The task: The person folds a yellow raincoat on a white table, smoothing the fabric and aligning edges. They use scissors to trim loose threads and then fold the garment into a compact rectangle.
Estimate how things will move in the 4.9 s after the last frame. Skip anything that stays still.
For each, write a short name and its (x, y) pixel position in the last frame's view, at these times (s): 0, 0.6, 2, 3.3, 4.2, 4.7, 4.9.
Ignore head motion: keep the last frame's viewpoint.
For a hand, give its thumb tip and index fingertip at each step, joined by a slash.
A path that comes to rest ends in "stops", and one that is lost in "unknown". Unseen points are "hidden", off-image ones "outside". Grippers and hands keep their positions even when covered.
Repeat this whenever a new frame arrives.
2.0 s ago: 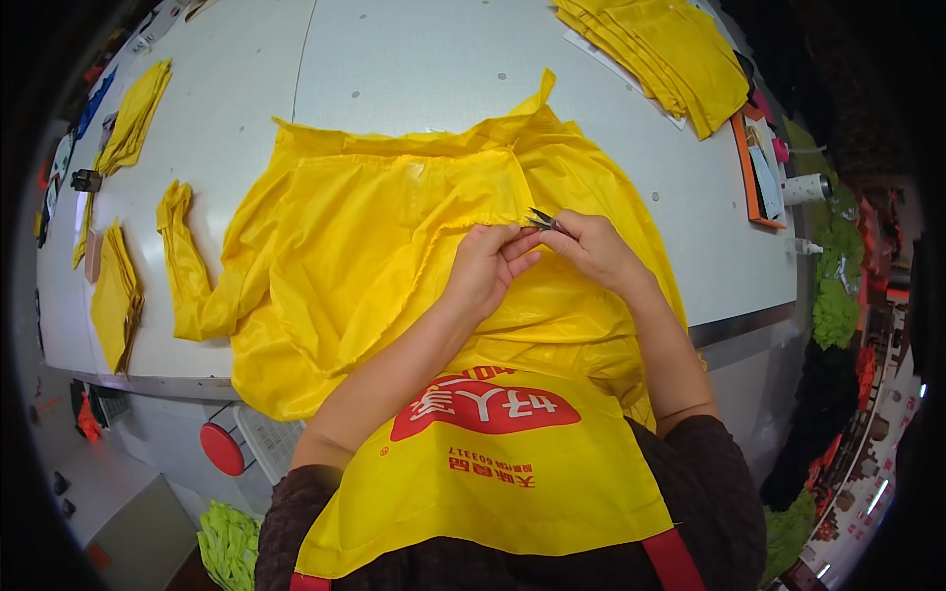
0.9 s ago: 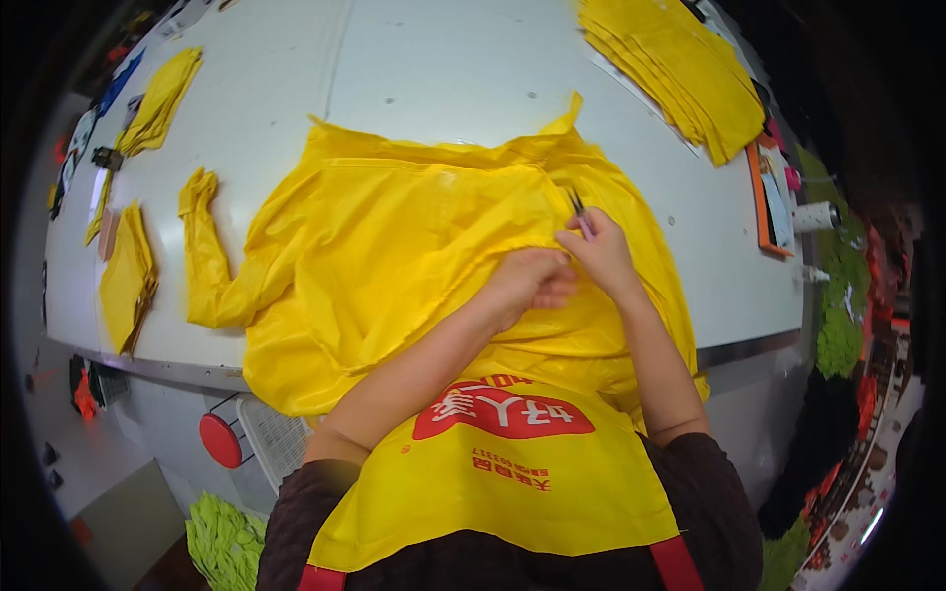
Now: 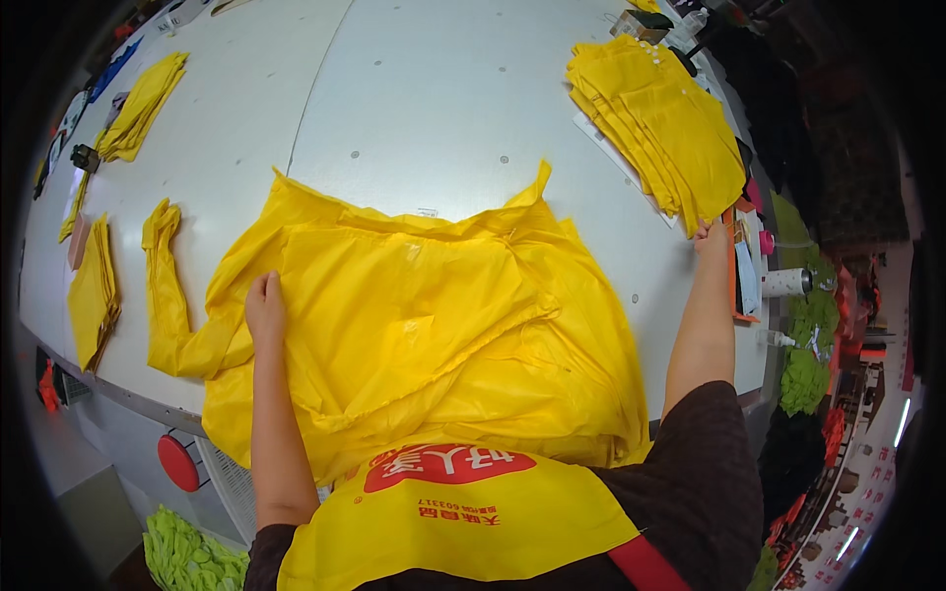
yellow raincoat: (421, 332) (425, 337) (443, 333) (325, 365) (366, 358) (381, 368) (382, 366)
pink-handled thread snips: hidden hidden hidden (358, 300) (443, 356) (616, 298) (657, 282)
flat yellow fabric pouch: (698, 155) (703, 167) (740, 277) stops
left hand: (272, 273)/(274, 276) (270, 279)/(272, 281) (266, 284)/(267, 290) (360, 339)/(340, 328) (267, 334)/(281, 327) (249, 318)/(233, 305) (364, 398)/(351, 370)
right hand: (712, 214)/(708, 216) (719, 210)/(720, 218) (708, 287)/(709, 293) (371, 297)/(382, 288) (469, 340)/(455, 328) (560, 311)/(554, 304) (652, 282)/(658, 273)

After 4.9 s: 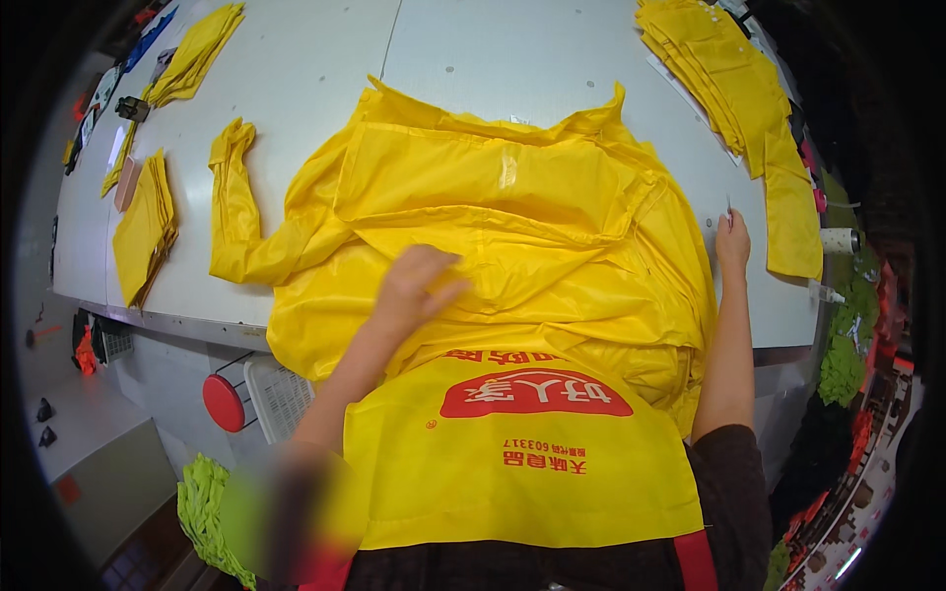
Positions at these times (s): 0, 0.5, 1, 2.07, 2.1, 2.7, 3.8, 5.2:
yellow raincoat: (485, 251) (510, 241) (509, 244) (495, 237) (493, 235) (486, 234) (496, 241) (499, 254)
left hand: (462, 286)/(453, 254) (487, 298)/(498, 283) (478, 305)/(478, 292) (564, 281)/(568, 240) (565, 281)/(570, 240) (385, 213)/(365, 196) (461, 268)/(485, 250) (501, 243)/(496, 237)
right hand: (723, 214)/(727, 209) (596, 242)/(603, 219) (620, 236)/(623, 221) (608, 222)/(638, 203) (601, 216)/(635, 192) (520, 203)/(538, 160) (557, 302)/(532, 263) (517, 264)/(514, 246)

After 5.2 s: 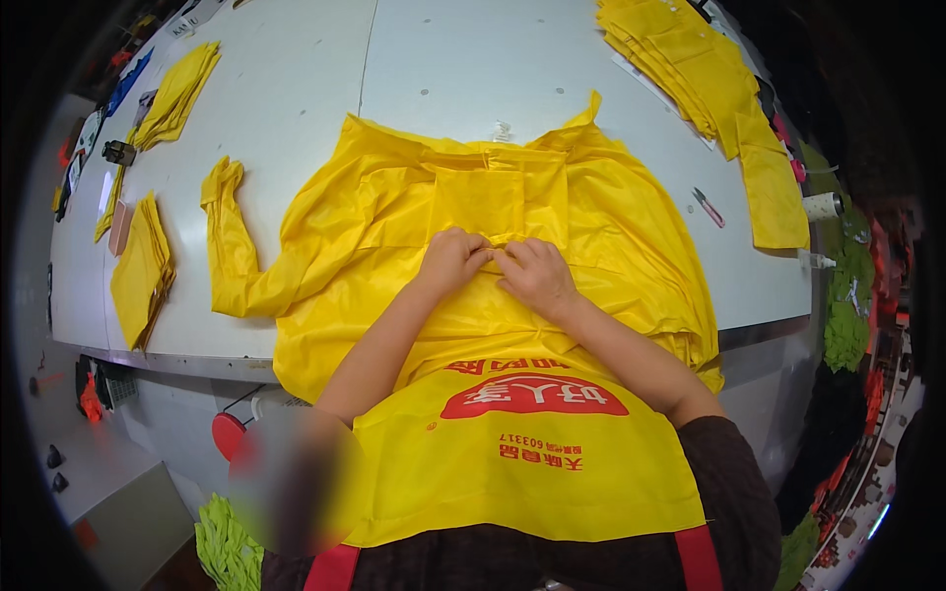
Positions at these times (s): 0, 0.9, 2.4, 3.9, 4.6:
yellow raincoat: (488, 266) (488, 258) (458, 250) (480, 232) (484, 234)
left hand: (489, 255)/(484, 250) (495, 240)/(496, 222) (500, 186)/(508, 168) (513, 144)/(503, 144) (552, 150)/(529, 136)
right hand: (507, 274)/(502, 256) (509, 234)/(512, 232) (480, 139)/(486, 140) (530, 124)/(526, 118) (561, 134)/(568, 124)

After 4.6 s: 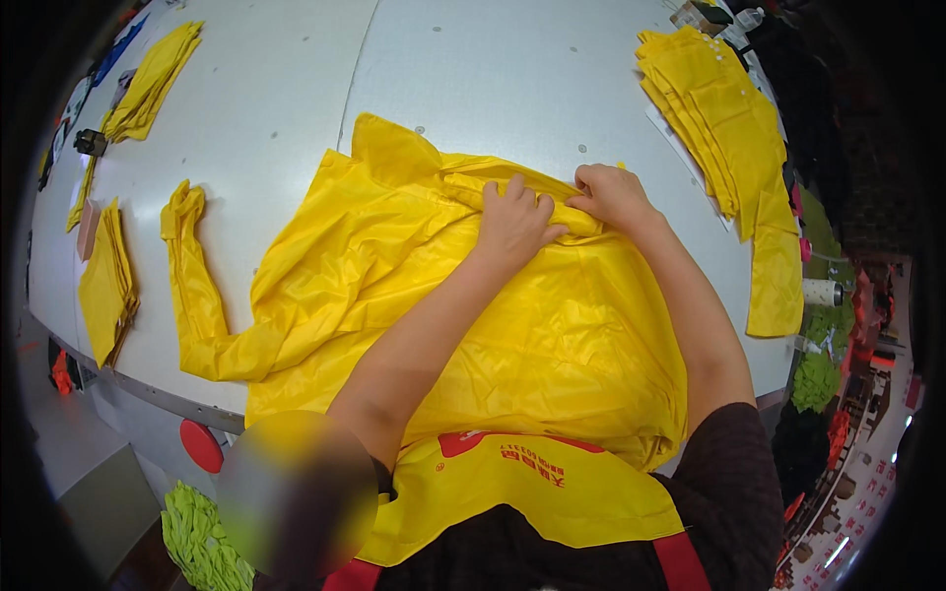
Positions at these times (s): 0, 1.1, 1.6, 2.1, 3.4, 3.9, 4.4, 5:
yellow raincoat: (473, 310) (493, 311) (501, 311) (507, 309) (509, 323) (500, 314) (521, 322) (503, 313)
left hand: (564, 227)/(541, 206) (590, 231)/(579, 219) (591, 213)/(581, 209) (603, 232)/(603, 222) (607, 219)/(594, 217) (592, 226)/(579, 225) (592, 224)/(580, 226) (562, 185)/(550, 186)
right hand: (577, 201)/(587, 190) (602, 213)/(602, 213) (603, 210)/(602, 206) (620, 214)/(618, 198) (620, 222)/(623, 219) (609, 229)/(613, 226) (607, 229)/(614, 213) (614, 210)/(627, 209)

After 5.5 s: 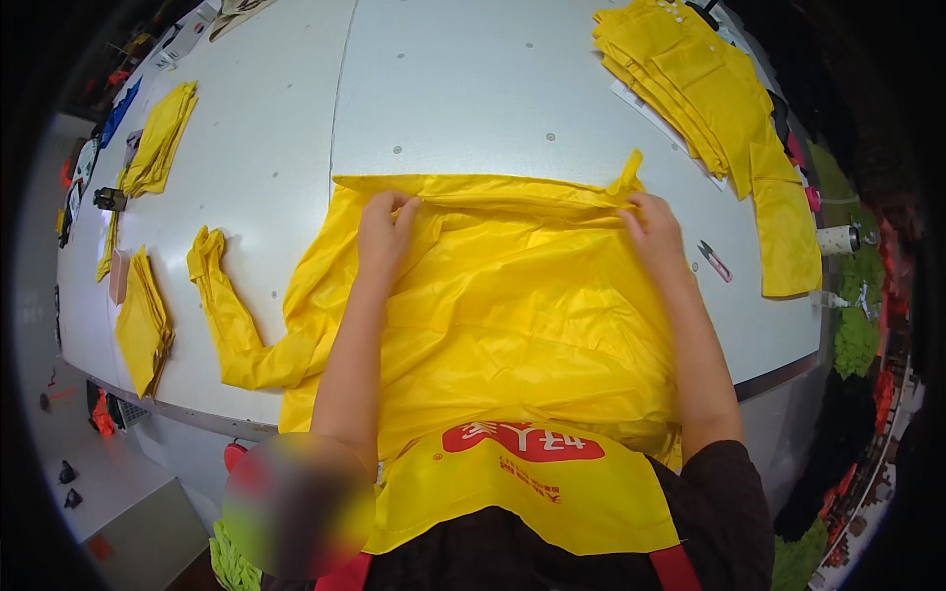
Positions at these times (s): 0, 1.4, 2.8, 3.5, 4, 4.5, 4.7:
yellow raincoat: (480, 310) (479, 299) (470, 407) (403, 288) (378, 296) (399, 293) (404, 316)
pink-handled thread snips: (715, 262) (621, 167) hidden outside (535, 346) (542, 302) (508, 326)
left hand: (414, 203)/(406, 205) (353, 147)/(369, 147) (325, 462)/(318, 434) (171, 189)/(152, 164) (268, 384)/(277, 373) (320, 365)/(323, 359) (251, 401)/(256, 401)
right hand: (627, 214)/(633, 199) (604, 175)/(620, 185) (696, 423)/(682, 380) outside (521, 345)/(533, 323) (536, 292)/(549, 294) (660, 269)/(670, 271)

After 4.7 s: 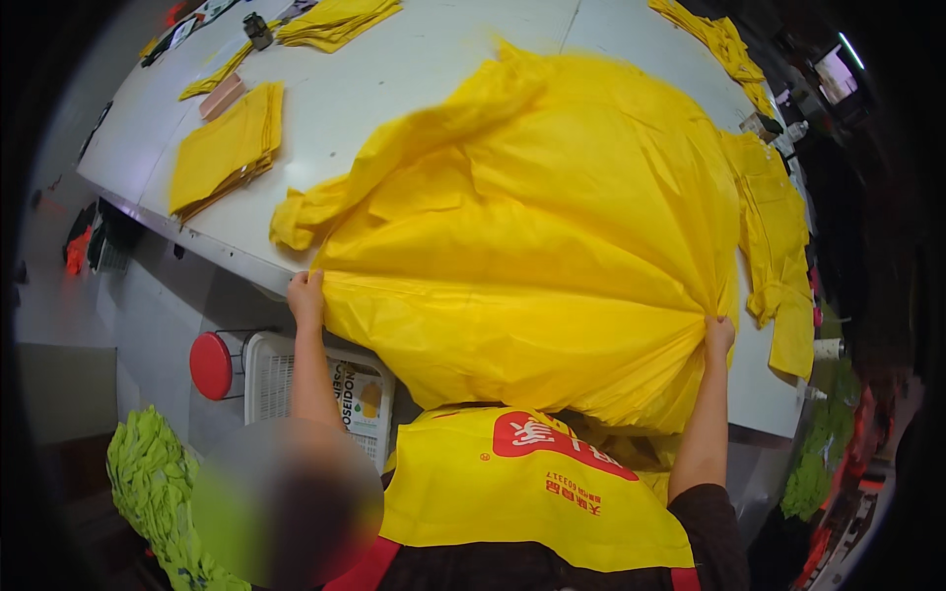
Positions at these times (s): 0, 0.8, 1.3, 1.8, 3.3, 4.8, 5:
yellow raincoat: (540, 259) (564, 240) (541, 241) (554, 230) (513, 219) (501, 224) (497, 223)
pink-handled thread snips: (643, 283) (529, 299) (689, 231) (501, 188) (489, 231) (502, 212) (441, 207)
left hand: (318, 271)/(318, 275) (350, 227)/(337, 216) (559, 223)/(563, 226) (425, 191)/(412, 198) (378, 210)/(378, 204) stops
right hand: (709, 315)/(714, 320) (529, 295)/(518, 276) (655, 234)/(648, 212) (485, 201)/(481, 191) (482, 238)/(486, 237) (490, 209)/(479, 212) (433, 198)/(423, 215)

